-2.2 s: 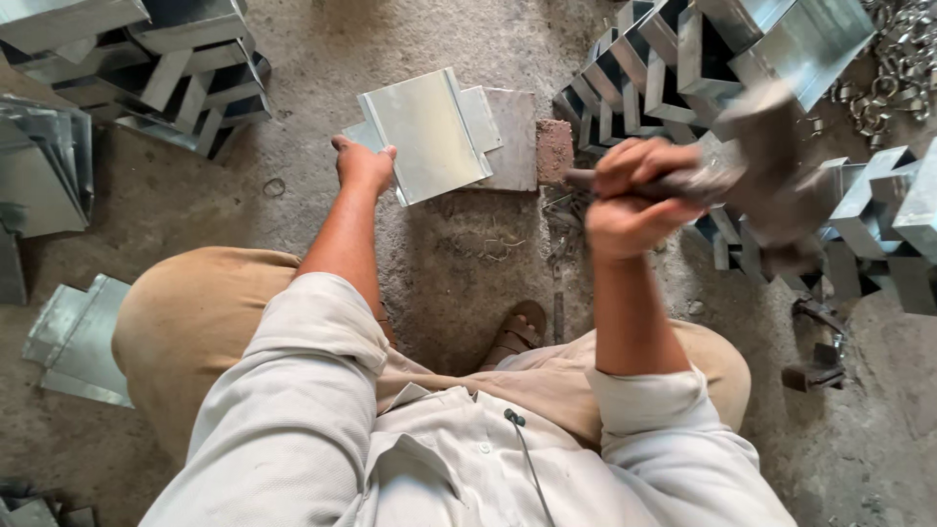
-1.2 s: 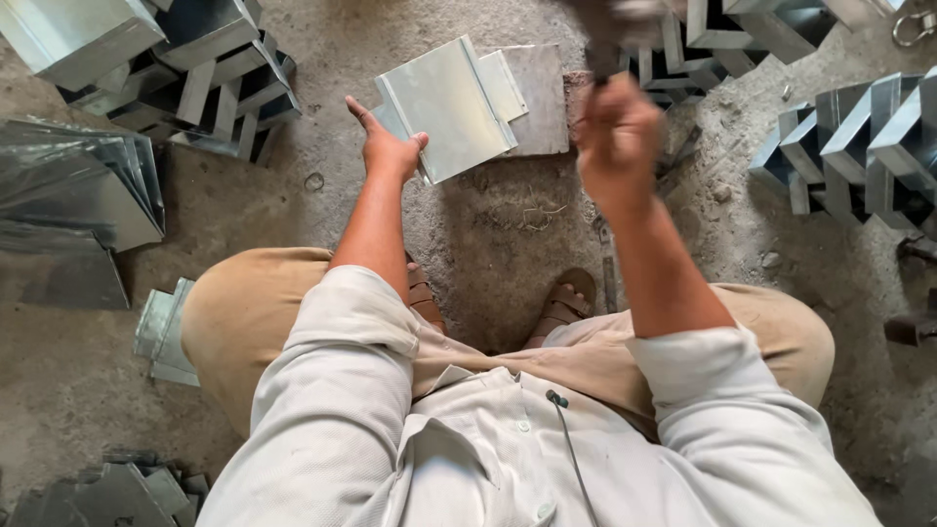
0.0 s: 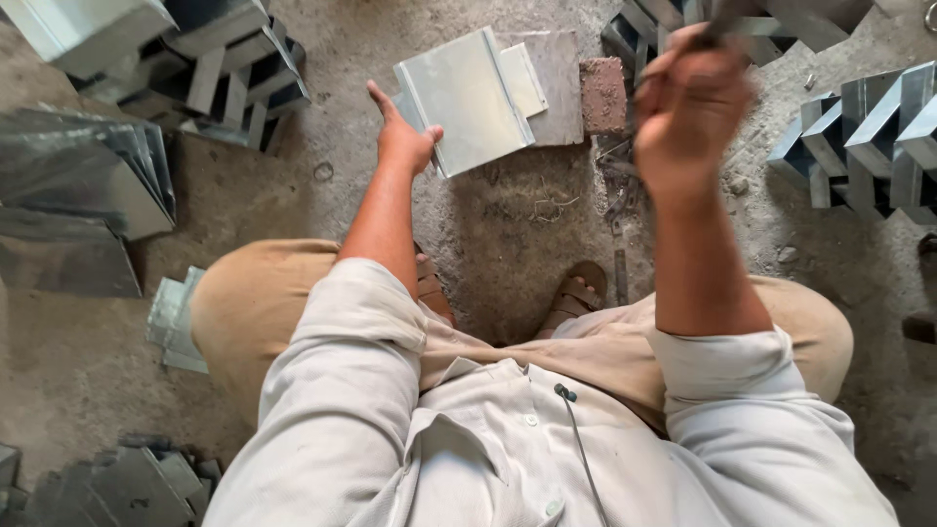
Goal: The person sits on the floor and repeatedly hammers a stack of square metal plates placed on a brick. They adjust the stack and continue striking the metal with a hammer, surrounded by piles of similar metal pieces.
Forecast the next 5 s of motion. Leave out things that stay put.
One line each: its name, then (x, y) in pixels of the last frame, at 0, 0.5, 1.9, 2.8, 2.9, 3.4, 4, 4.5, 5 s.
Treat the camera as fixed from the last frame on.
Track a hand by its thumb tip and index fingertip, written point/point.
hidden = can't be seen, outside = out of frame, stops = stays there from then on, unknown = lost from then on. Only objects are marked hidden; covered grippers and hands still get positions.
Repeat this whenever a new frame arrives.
metal hammer: (728, 22) (643, 37) (792, 160) (575, 37) (690, 4) (669, 30) (671, 10) (526, 78) (552, 94)
square sheet-metal plate with side tabs: (464, 102) (465, 101) (472, 109) (468, 111) (471, 120) (471, 120) (469, 124) (469, 119) (468, 129)
left hand: (438, 131)/(360, 87) (437, 130)/(360, 83) (444, 135)/(371, 83) (440, 145)/(372, 89) (441, 144)/(374, 86) (440, 148)/(373, 89) (438, 148)/(371, 89) (440, 152)/(396, 87) (437, 150)/(396, 83)
right hand: (701, 64)/(673, 63) (631, 97)/(616, 119) (688, 181)/(659, 136) (574, 99)/(571, 113) (654, 72)/(633, 87) (630, 98)/(618, 114) (642, 71)/(631, 86) (536, 118)/(550, 131) (544, 126)/(551, 136)

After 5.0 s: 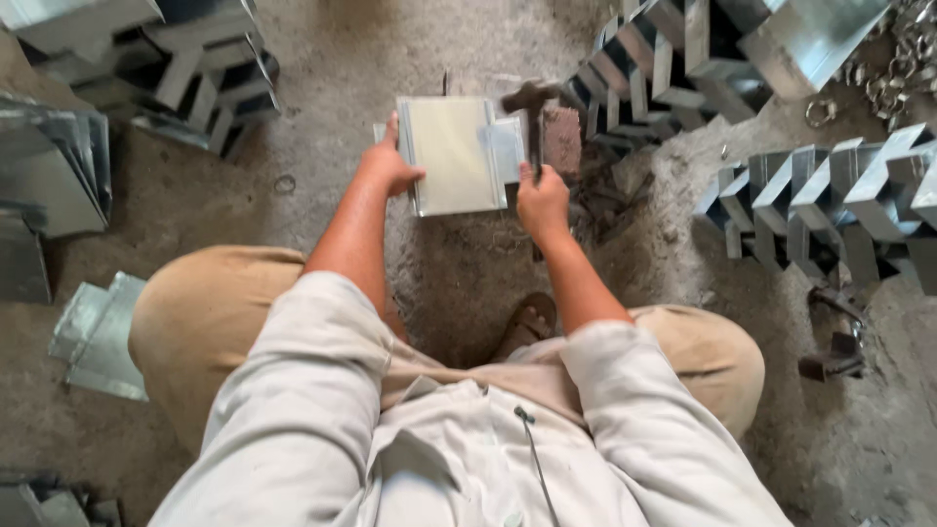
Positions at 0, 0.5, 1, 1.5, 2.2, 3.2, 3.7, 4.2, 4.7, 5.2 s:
metal hammer: (534, 132) (552, 126) (715, 179) (795, 172) (519, 137) (793, 131) (642, 81) (534, 112) (651, 61) (743, 114)
square sheet-metal plate with side tabs: (451, 155) (453, 149) (455, 153) (458, 159) (456, 155) (460, 162) (457, 164) (455, 168) (464, 148) (491, 142)
left hand: (420, 171)/(387, 105) (422, 172)/(388, 107) (424, 176)/(390, 112) (428, 178)/(393, 114) (427, 179)/(394, 113) (427, 181)/(396, 113) (426, 185)/(396, 116) (424, 188)/(390, 120) (423, 115)/(417, 127) (415, 152)/(445, 127)
right hand: (525, 159)/(531, 169) (539, 163)/(545, 163) (596, 150)/(603, 137) (675, 145)/(687, 124) (537, 171)/(543, 180) (641, 123)/(652, 118) (584, 134)/(594, 131) (540, 177)/(552, 158) (601, 112)/(598, 125) (717, 135)/(679, 156)

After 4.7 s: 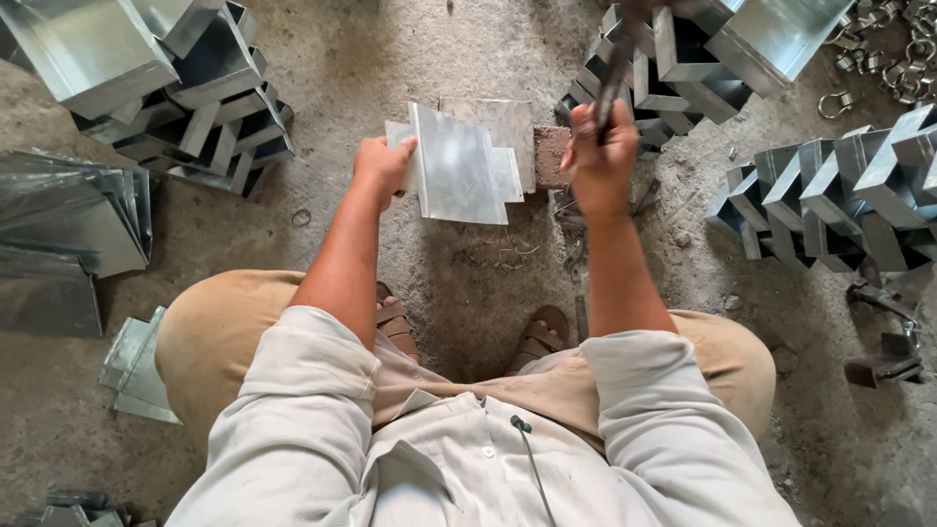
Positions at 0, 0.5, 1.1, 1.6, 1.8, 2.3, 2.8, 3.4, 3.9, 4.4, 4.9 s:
metal hammer: (618, 62) (709, 99) (655, 95) (775, 147) (664, 174) (666, 136) (666, 94) (674, 131) (724, 103) (702, 82) (549, 104)
square sheet-metal plate with side tabs: (458, 165) (484, 157) (493, 164) (438, 137) (438, 140) (438, 139) (440, 138) (440, 144) (443, 145) (452, 151) (453, 150)
left hand: (416, 139)/(413, 152) (413, 175)/(438, 148) (448, 163)/(417, 155) (412, 151)/(363, 151) (412, 154)/(359, 145) (410, 155)/(354, 127) (413, 158)/(359, 126) (412, 161)/(360, 127) (414, 169)/(379, 125) (418, 172)/(392, 138) (419, 175)/(395, 141)
right hand: (576, 116)/(577, 128) (685, 123)/(656, 148) (641, 130)/(624, 148) (718, 179)/(700, 149) (619, 191)/(606, 173) (626, 169)/(604, 158) (617, 146)/(600, 148) (610, 161)/(597, 150) (653, 152)/(631, 144) (654, 135)/(628, 136) (559, 148)/(559, 158)

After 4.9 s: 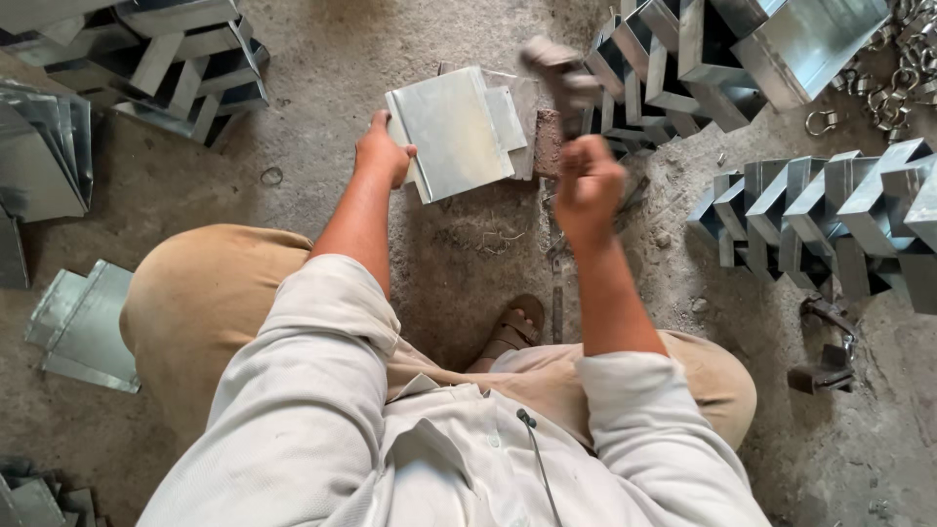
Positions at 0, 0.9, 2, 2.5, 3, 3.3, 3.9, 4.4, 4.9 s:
metal hammer: (567, 105) (584, 160) (644, 175) (716, 161) (702, 87) (535, 136) (529, 134) (519, 128) (711, 85)
square sheet-metal plate with side tabs: (449, 135) (455, 143) (461, 157) (463, 162) (465, 163) (468, 162) (467, 173) (458, 175) (455, 144)
left hand: (411, 157)/(389, 117) (417, 160)/(395, 122) (422, 169)/(401, 129) (423, 173)/(402, 131) (424, 176)/(406, 135) (427, 177)/(409, 135) (426, 181)/(404, 139) (420, 188)/(392, 144) (422, 111)/(421, 110)
right hand: (572, 153)/(568, 163) (557, 177)/(556, 185) (607, 186)/(590, 171) (644, 183)/(619, 162) (635, 145)/(615, 147) (535, 164)/(549, 182) (531, 163)/(542, 173) (517, 165)/(530, 167) (667, 121)/(648, 143)

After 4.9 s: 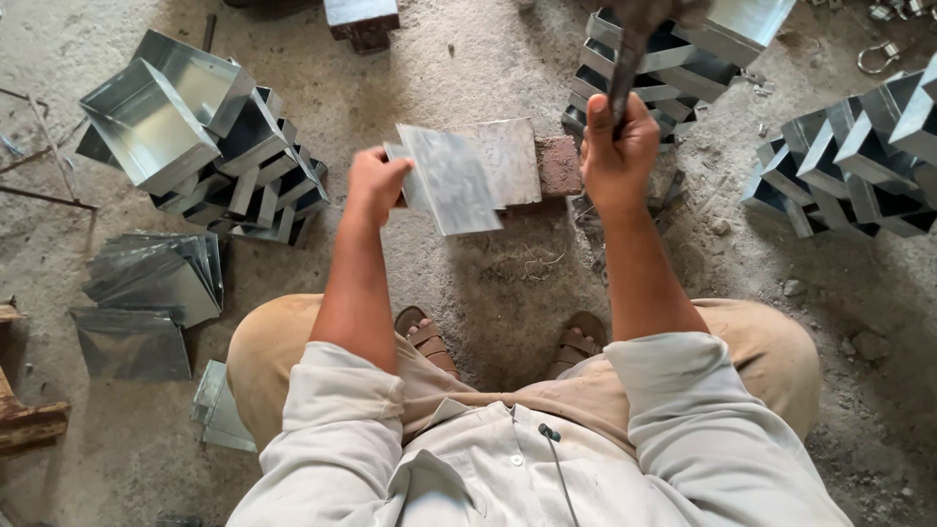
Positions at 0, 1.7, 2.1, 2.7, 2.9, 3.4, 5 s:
metal hammer: (627, 62) (752, 201) (512, 181) (488, 191) (493, 185) (689, 71) (521, 177)
square sheet-metal plate with side tabs: (447, 179) (451, 155) (470, 143) (464, 145) (466, 144) (449, 158) (440, 152)
left hand: (411, 159)/(412, 159) (424, 179)/(414, 175) (447, 171)/(422, 177) (442, 173)/(418, 177) (443, 174)/(418, 179) (419, 170)/(390, 172) (413, 170)/(383, 166)
right hand: (596, 105)/(594, 128) (760, 168)/(754, 180) (521, 203)/(518, 198) (503, 217)/(506, 202) (500, 214)/(505, 201) (648, 101)/(627, 98) (532, 201)/(536, 185)

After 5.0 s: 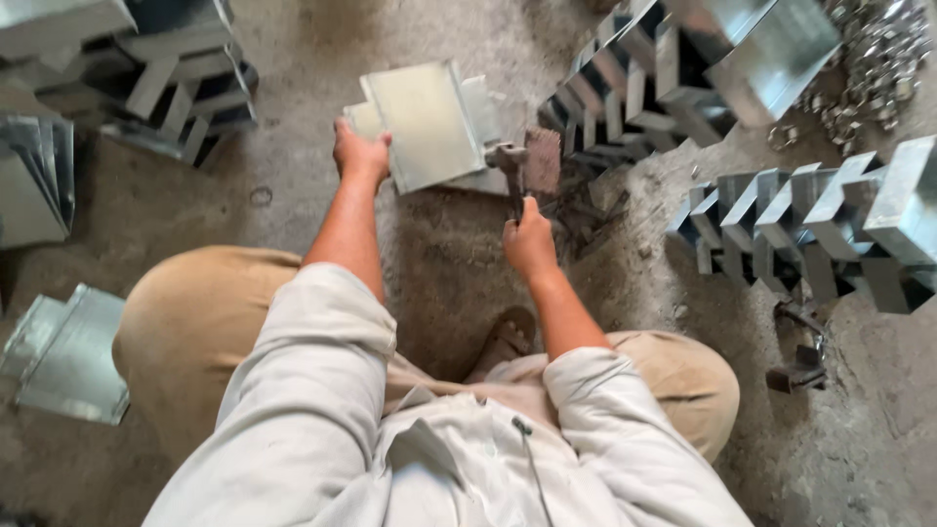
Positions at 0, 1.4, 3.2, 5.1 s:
metal hammer: (514, 181) (681, 122) (684, 133) (857, 163)
square sheet-metal plate with side tabs: (423, 126) (434, 141) (446, 147) (449, 154)
left hand: (388, 138)/(354, 123) (394, 153)/(367, 144) (408, 158)/(381, 144) (410, 161)/(373, 142)
right hand: (519, 209)/(527, 194) (656, 146)/(652, 131) (603, 169)/(615, 167) (796, 146)/(799, 148)

